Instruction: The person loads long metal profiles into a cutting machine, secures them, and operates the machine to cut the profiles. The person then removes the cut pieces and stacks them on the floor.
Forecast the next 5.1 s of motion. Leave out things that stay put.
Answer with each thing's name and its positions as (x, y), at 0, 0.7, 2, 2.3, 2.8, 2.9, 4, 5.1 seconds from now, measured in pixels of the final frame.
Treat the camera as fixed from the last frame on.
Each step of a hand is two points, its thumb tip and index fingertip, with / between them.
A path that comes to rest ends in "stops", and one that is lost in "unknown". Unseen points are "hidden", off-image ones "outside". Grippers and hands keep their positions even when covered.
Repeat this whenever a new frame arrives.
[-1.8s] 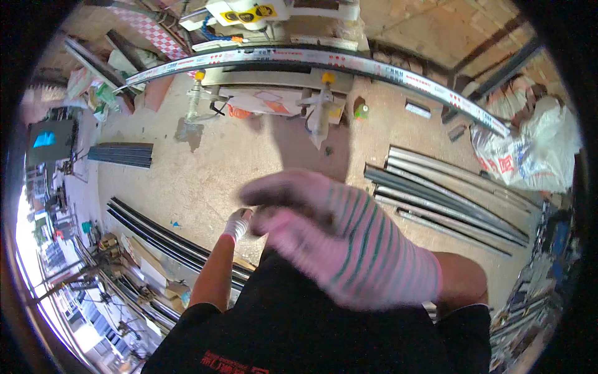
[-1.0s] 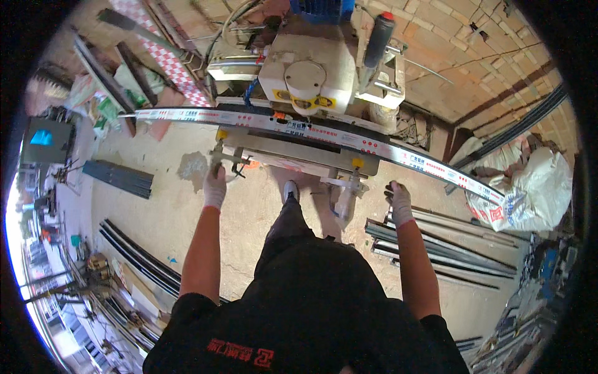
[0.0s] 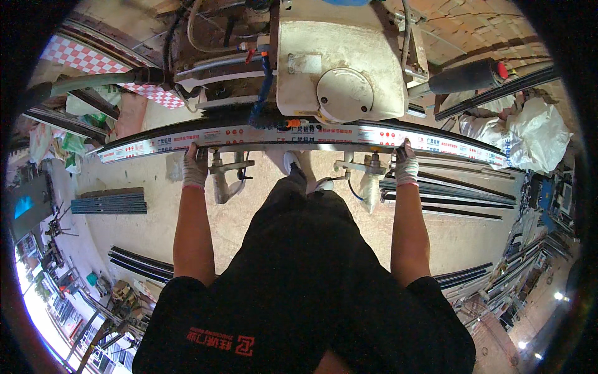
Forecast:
long black metal profile with white printed film: (294, 133) (283, 168) (249, 207) (242, 210) (234, 209) (230, 209) (214, 214) (252, 196)
left hand: (191, 144)/(196, 142) (180, 182)/(183, 176) (203, 193)/(210, 188) (208, 189)/(216, 185) (211, 186)/(217, 185) (212, 186)/(217, 186) (213, 186)/(220, 183) (187, 196)/(193, 191)
right hand: (406, 140)/(400, 140) (414, 179)/(409, 173) (448, 275)/(443, 249) (455, 296)/(452, 265) (455, 305)/(459, 272) (453, 312)/(454, 274) (415, 343)/(427, 321) (410, 225)/(408, 213)

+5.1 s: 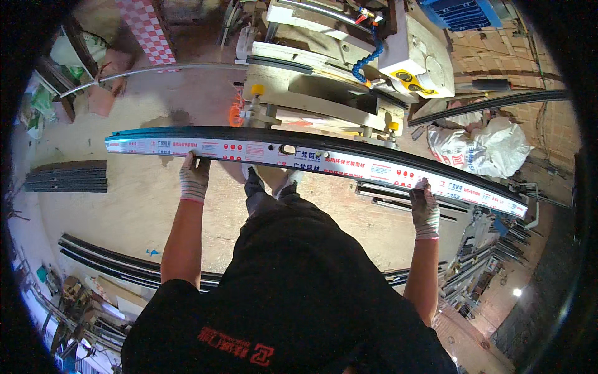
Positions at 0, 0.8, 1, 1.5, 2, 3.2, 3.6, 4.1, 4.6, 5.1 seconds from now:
long black metal profile with white printed film: (292, 150) (286, 142) (281, 143) (291, 140) (306, 141) (312, 146) stops
orange air blow gun with coiled hose: (237, 108) (237, 108) (237, 108) (237, 108) (237, 108) hidden (244, 194) (329, 193) (377, 200) (350, 194)
left hand: (190, 152)/(195, 148) (183, 144)/(186, 141) (181, 143)/(185, 140) (187, 141)/(191, 139) (216, 163)/(222, 167) (232, 149)/(229, 148) (254, 205)/(251, 198) (327, 206)/(331, 198) (266, 254)/(258, 251) (258, 253)/(250, 246)
right hand: (429, 188)/(423, 180) (411, 167)/(394, 161) (406, 170)/(390, 162) (407, 166)/(387, 160) (379, 177)/(378, 171) (332, 225)/(331, 225) (289, 204)/(287, 184) (319, 192)/(311, 180) (364, 200)/(357, 199) (341, 197)/(335, 191)

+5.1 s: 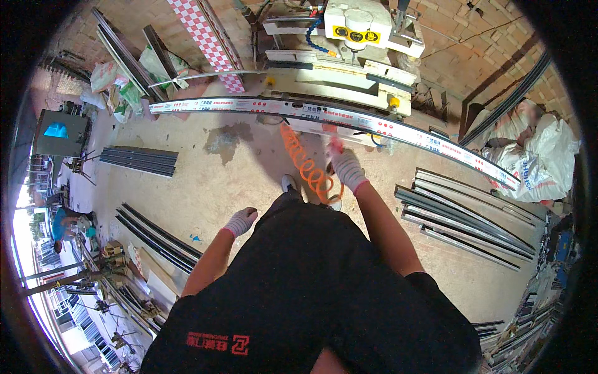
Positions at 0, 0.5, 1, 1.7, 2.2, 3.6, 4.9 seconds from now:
orange air blow gun with coiled hose: (335, 148) (318, 131) (306, 120) (303, 118) (294, 109) (273, 92) (280, 89)
left hand: (257, 214)/(255, 211) (247, 229)/(247, 229) (245, 182)/(244, 178) (274, 125)/(275, 102) (271, 118)/(272, 100) (270, 117)/(269, 105) (269, 120)/(270, 97)
right hand: (325, 150)/(326, 152) (313, 130)/(319, 142) (310, 128)/(316, 136) (325, 126)/(325, 143) (319, 122)/(318, 135) (299, 117)/(304, 122) (309, 115)/(317, 119)

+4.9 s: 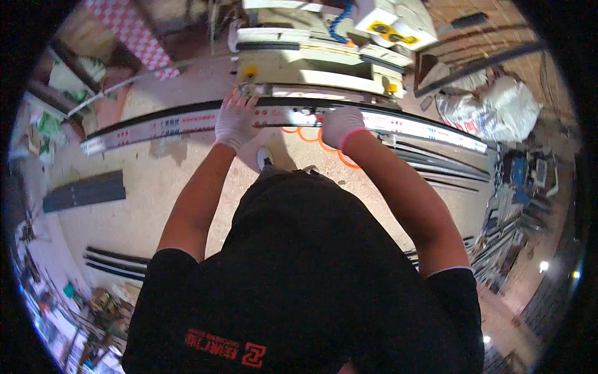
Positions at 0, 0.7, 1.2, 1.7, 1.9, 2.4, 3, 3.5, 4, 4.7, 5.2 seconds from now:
long black metal profile with white printed film: (294, 114) (281, 113) (284, 110) (306, 115) (304, 120) (304, 122) (309, 122) (307, 121) (300, 111) (288, 107) (296, 112)
orange air blow gun with coiled hose: (323, 119) hidden hidden (367, 125) (351, 132) (390, 144) (436, 150) (413, 156) (345, 134) (187, 116) (270, 124)
left hand: (259, 128)/(254, 97) (249, 131)/(246, 96) (252, 129)/(249, 98) (248, 127)/(249, 101) (249, 131)/(251, 108) (247, 126)/(251, 112) (242, 124)/(247, 113) (238, 124)/(244, 111) (248, 117)/(246, 104) (252, 117)/(249, 104) (252, 119)/(250, 108)
right hand: (325, 126)/(329, 126) (314, 143)/(319, 132) (305, 124)/(307, 118) (357, 129)/(366, 142) (343, 136)/(351, 149) (381, 146)/(383, 157) (431, 148)/(422, 159) (419, 150)/(414, 165) (337, 145)/(337, 143) (180, 123)/(202, 119) (263, 133)/(263, 124)

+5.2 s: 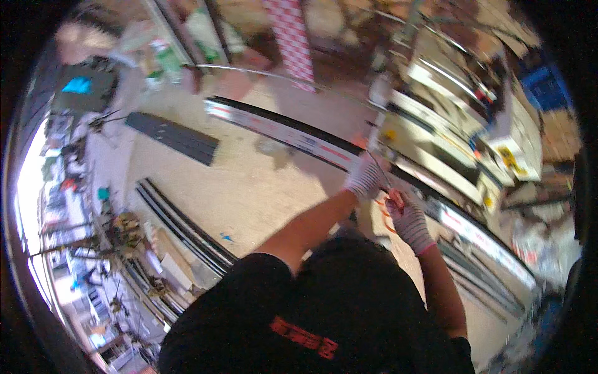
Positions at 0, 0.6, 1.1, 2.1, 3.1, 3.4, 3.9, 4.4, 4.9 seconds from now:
long black metal profile with white printed film: (419, 198) (424, 194) (424, 194) (424, 194) (431, 217) (425, 214) (423, 200) (410, 195) (415, 196)
orange air blow gun with coiled hose: (394, 197) (382, 199) (270, 117) (331, 206) (365, 160) (358, 154) stops
left hand: (378, 181)/(380, 170) (367, 224)/(369, 198) (292, 245)/(285, 240) (335, 212)/(343, 199) (365, 161)/(359, 158) (365, 171)/(360, 163) (366, 224)/(366, 221) (399, 198)/(401, 199) (399, 182)/(403, 188)
right hand: (387, 203)/(390, 194) (373, 203)/(378, 197) (264, 115)/(274, 128) (325, 208)/(335, 190) (471, 215)/(471, 212) (464, 217)/(466, 214) (453, 205)/(455, 204) (442, 201)/(446, 207) (452, 200)/(456, 203)

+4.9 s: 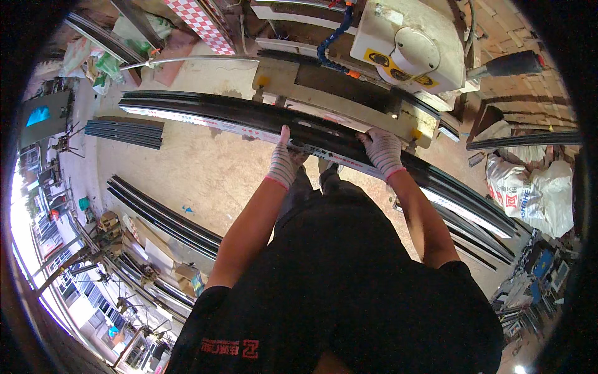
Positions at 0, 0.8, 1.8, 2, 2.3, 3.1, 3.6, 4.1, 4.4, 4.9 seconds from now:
long black metal profile with white printed film: (306, 138) (306, 133) (254, 82) (254, 82) (254, 82) hidden hidden hidden hidden hidden
metal mortise lock body: hidden hidden hidden hidden hidden hidden (208, 340) (206, 338) (201, 346) (157, 321)
left hand: (283, 127)/(298, 131) (288, 137)/(293, 140) (252, 284)/(256, 283) (259, 287)/(264, 285) (253, 295)/(259, 294) (210, 332)/(212, 332) (211, 339)/(211, 340) (211, 339)/(210, 338) (204, 346)/(203, 345) (158, 324)/(156, 321)
right hand: (359, 136)/(370, 138) (343, 130)/(351, 122) (282, 168)/(291, 159) (273, 166)/(273, 162) (216, 182)/(216, 179) (180, 248)/(179, 244) (173, 264)/(173, 259) (171, 287)/(172, 284) (182, 282)/(182, 279) (161, 295)/(159, 291)

